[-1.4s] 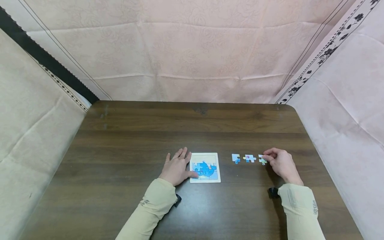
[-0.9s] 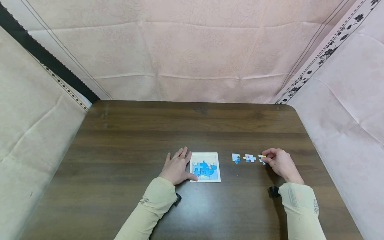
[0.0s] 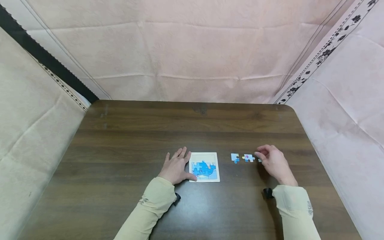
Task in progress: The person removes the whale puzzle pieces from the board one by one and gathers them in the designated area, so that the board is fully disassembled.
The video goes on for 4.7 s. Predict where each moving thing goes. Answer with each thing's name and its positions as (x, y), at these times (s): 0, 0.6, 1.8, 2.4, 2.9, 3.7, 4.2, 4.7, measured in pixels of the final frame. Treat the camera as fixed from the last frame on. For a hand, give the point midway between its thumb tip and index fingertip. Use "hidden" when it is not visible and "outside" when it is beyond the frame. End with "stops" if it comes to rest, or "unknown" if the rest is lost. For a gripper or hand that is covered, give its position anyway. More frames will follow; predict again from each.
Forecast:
blue whale-head puzzle edge piece: (197, 166) (197, 166) (196, 165) (197, 167) (201, 165) (237, 164) (236, 169) (236, 169)
right hand: (254, 152) (196, 162) (192, 166) (195, 168) (198, 166) (236, 163) (237, 169) (237, 170)

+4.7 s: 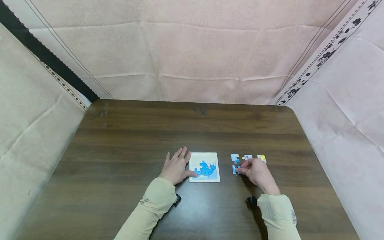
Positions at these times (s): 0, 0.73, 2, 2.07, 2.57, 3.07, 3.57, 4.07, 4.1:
right hand: (237, 171) (237, 171) (236, 165) (234, 163) (201, 166) stops

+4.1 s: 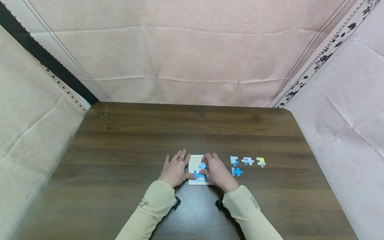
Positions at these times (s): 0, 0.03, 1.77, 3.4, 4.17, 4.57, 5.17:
blue whale-body puzzle piece: (203, 167) (203, 167) (253, 173) stops
right hand: (200, 168) (200, 167) (253, 170) (251, 173) (250, 172) (250, 167) (216, 168)

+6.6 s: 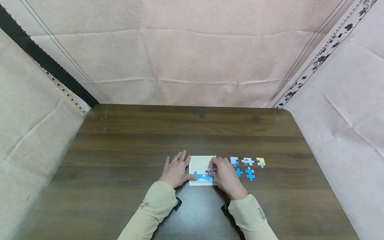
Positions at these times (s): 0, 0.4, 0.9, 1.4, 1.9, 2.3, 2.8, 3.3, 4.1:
whale-tail puzzle edge piece: (212, 170) (212, 171) (212, 170) (214, 170) (241, 167) (262, 172) stops
right hand: (208, 173) (208, 173) (208, 173) (210, 172) (238, 169) (260, 169) (264, 173) stops

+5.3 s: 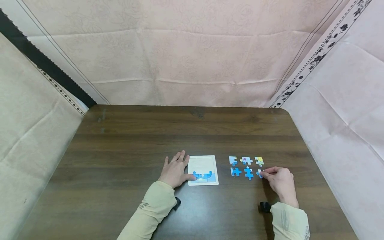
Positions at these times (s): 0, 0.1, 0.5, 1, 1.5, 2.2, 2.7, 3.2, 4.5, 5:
light blue puzzle corner piece: (197, 177) (197, 177) (197, 177) (197, 177) (197, 177) (196, 177) (195, 177) (195, 177) (239, 181) (238, 185)
right hand: (262, 174) (262, 174) (256, 168) (221, 168) (192, 175) (192, 177) (192, 176) (193, 176) (238, 179) (238, 183)

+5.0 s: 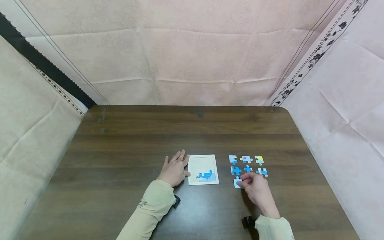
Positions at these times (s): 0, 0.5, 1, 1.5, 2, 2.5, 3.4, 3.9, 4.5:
right hand: (238, 182) (237, 184) (237, 182) (237, 183) (237, 182) (235, 180) (199, 177) stops

